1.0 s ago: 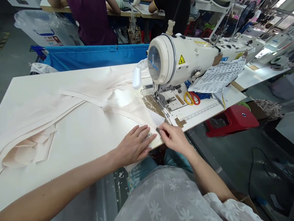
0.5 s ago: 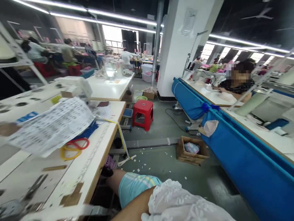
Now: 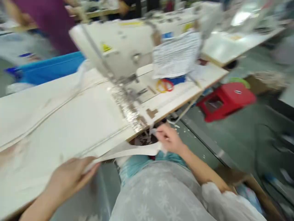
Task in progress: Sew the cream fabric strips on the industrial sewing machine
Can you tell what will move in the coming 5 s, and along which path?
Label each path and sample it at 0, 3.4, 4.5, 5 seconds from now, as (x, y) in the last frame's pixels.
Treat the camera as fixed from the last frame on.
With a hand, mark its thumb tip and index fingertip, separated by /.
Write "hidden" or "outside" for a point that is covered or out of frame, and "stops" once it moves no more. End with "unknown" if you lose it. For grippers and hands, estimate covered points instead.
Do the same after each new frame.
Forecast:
cream fabric strip: (124, 152) (126, 128) (122, 133) (130, 123)
small flat metal tool: (154, 132) (147, 131) (109, 122) (104, 121)
left hand: (96, 177)/(95, 176) (110, 141)/(109, 127) stops
right hand: (152, 135)/(152, 137) (139, 131)/(142, 130) (108, 121)/(110, 122) (105, 122)/(106, 122)

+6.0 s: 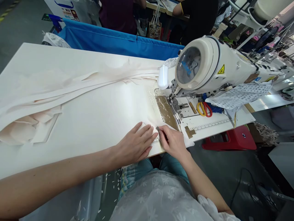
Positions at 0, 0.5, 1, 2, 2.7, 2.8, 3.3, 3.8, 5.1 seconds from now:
cream fabric strip: (184, 136) (160, 128) (158, 124) (160, 125) (161, 128) (160, 129) (160, 126) (159, 128) (157, 124)
small flat metal tool: (158, 129) (164, 132) (155, 125) (159, 130) (164, 131) (165, 131) (161, 131) (169, 133) (163, 131)
left hand: (152, 146)/(157, 134) (148, 140)/(148, 128) (150, 149)/(154, 131) (153, 151)/(158, 136) (153, 144)/(156, 132) (153, 145)/(156, 132) (155, 149)/(160, 135) (152, 141)/(152, 129) (156, 151)/(160, 137)
right hand: (161, 132)/(158, 132) (168, 135)/(164, 134) (157, 127)/(154, 126) (162, 132)/(158, 131) (167, 134)/(164, 133) (168, 135)/(164, 133) (165, 134)/(161, 133) (172, 136)/(168, 135) (166, 133)/(162, 132)

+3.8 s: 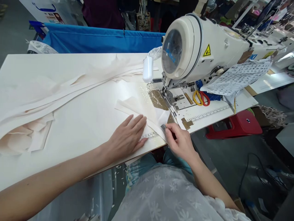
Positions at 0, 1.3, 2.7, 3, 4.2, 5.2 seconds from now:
cream fabric strip: (154, 123) (152, 119) (148, 120) (153, 123) stops
small flat metal tool: (164, 127) (158, 126) (156, 126) (164, 129) (159, 125) (162, 128)
left hand: (147, 137)/(147, 125) (153, 146)/(156, 132) (149, 146)/(152, 128) (151, 147)/(153, 130) (148, 140)/(149, 125) (150, 144)/(153, 129)
right hand: (167, 130)/(164, 129) (161, 127)/(158, 127) (159, 129)/(157, 130) (166, 131)/(163, 131) (162, 128)/(159, 127) (165, 130)/(162, 130)

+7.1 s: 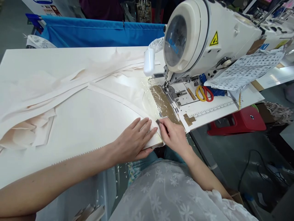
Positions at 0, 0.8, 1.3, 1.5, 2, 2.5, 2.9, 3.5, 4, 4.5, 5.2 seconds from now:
cream fabric strip: (147, 114) (147, 114) (139, 104) (139, 105) (136, 104) (137, 105) (136, 104) (136, 104) (138, 105) (137, 106) (132, 103)
small flat metal tool: (158, 122) (167, 126) (156, 118) (151, 112) (147, 110) (154, 119) (150, 113) (147, 111) (152, 115) (154, 120) (160, 120)
left hand: (152, 148)/(155, 129) (153, 145)/(155, 128) (147, 138)/(147, 117) (147, 138)/(147, 118) (148, 139)/(147, 119) (149, 140)/(149, 119) (149, 143)/(149, 120) (149, 142)/(148, 120) (150, 142)/(150, 121) (149, 146)/(151, 123) (148, 140)/(146, 117)
right hand: (161, 125)/(158, 124) (170, 129)/(167, 129) (160, 121)/(157, 119) (153, 114)/(151, 113) (149, 112)/(147, 110) (157, 119)/(155, 120) (152, 115)/(150, 114) (151, 114)/(149, 113) (155, 117)/(153, 116) (156, 122)/(154, 123) (162, 122)/(159, 121)

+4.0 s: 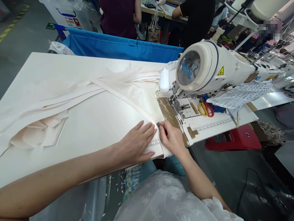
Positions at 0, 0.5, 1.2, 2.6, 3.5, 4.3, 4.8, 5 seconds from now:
cream fabric strip: (146, 114) (145, 115) (142, 112) stops
small flat metal tool: (158, 125) (160, 129) (166, 131) (153, 119) (151, 118) (154, 117) (155, 120) (155, 120)
right hand: (162, 127)/(159, 126) (163, 132)/(160, 133) (168, 133)/(165, 131) (156, 121)/(153, 121) (154, 119)/(151, 120) (157, 118)/(155, 120) (157, 120)/(155, 122) (159, 121)/(156, 122)

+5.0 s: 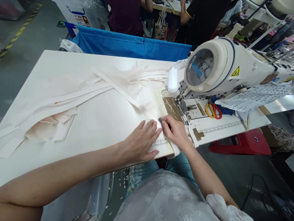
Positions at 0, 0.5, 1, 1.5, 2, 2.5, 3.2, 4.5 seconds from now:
cream fabric strip: (146, 111) (143, 110) (145, 110) (144, 109) (143, 108) (143, 109) (142, 108) (141, 107)
small flat metal tool: (160, 120) (161, 124) (164, 125) (166, 129) (167, 126) (165, 127) (167, 129) (169, 131)
left hand: (159, 150)/(160, 129) (159, 150)/(160, 129) (160, 150)/(163, 132) (159, 150)/(163, 133) (160, 150)/(164, 133) (160, 150)/(164, 133) (162, 158)/(167, 138) (162, 154)/(164, 135)
right hand: (164, 121)/(161, 121) (165, 127)/(163, 127) (167, 127)/(163, 126) (169, 133)/(166, 133) (170, 129)/(167, 128) (168, 130)/(165, 130) (170, 132)/(167, 131) (173, 134)/(169, 132)

